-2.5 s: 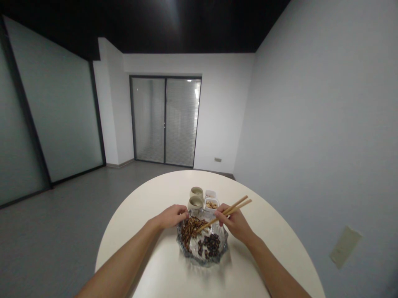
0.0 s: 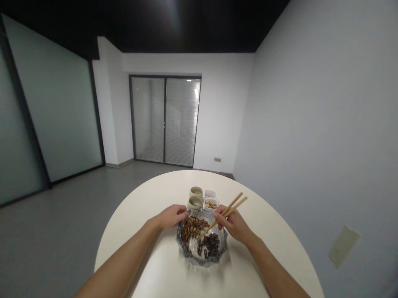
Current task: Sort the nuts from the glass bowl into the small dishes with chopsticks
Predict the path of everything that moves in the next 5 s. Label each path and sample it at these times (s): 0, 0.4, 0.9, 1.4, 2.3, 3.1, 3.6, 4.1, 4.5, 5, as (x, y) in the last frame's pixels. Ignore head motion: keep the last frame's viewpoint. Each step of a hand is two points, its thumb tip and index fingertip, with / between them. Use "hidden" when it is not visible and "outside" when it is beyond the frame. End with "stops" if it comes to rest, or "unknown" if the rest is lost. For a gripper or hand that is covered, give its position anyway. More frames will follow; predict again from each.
pair of wooden chopsticks: (223, 217) (224, 215) (224, 216) (226, 213) (222, 182) (217, 181) (223, 192) (222, 209) (218, 210) (228, 207)
small pale nut: hidden hidden hidden (199, 232) (196, 190) (197, 189) hidden hidden hidden hidden
small brown nut: hidden hidden hidden hidden hidden hidden hidden hidden (190, 220) (196, 201)
right hand: (213, 213)/(216, 222) (214, 212)/(217, 220) (214, 213)/(217, 222) (217, 209)/(219, 218) (214, 178)/(215, 185) (210, 179)/(211, 185) (215, 189)/(216, 196) (213, 205)/(214, 212) (209, 208)/(210, 216) (218, 200)/(216, 207)

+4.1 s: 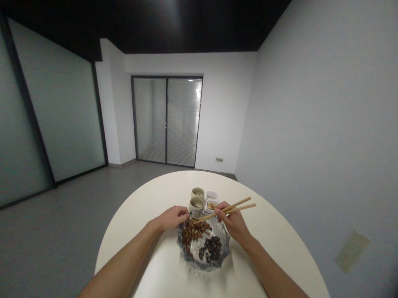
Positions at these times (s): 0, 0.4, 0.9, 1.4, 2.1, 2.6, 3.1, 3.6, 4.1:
small brown nut: hidden (191, 222) (197, 203) (196, 206) hidden hidden hidden hidden hidden
left hand: (189, 217)/(187, 222) (189, 217)/(187, 221) (187, 218)/(189, 221) (187, 218)/(189, 221) (182, 216)/(184, 207) stops
right hand: (215, 207)/(216, 214) (210, 210)/(212, 219) (219, 202)/(218, 210) (216, 204)/(215, 209) (224, 203)/(225, 211) (224, 206)/(226, 216) (221, 208)/(225, 219) stops

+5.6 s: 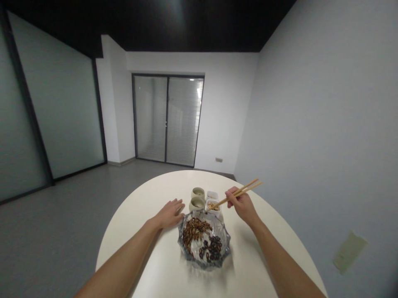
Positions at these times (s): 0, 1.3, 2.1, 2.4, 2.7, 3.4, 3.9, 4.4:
pair of wooden chopsticks: (234, 195) (232, 211) (232, 212) (236, 207) (238, 208) (234, 208) (227, 212) (224, 214)
small tan nut: hidden hidden (211, 233) (208, 223) (207, 209) hidden hidden hidden
right hand: (225, 191)/(226, 198) (225, 206)/(226, 214) (225, 208)/(226, 216) (231, 201)/(230, 210) (229, 202)/(227, 209) (224, 202)/(223, 209) (219, 208)/(220, 214) (215, 211)/(217, 220)

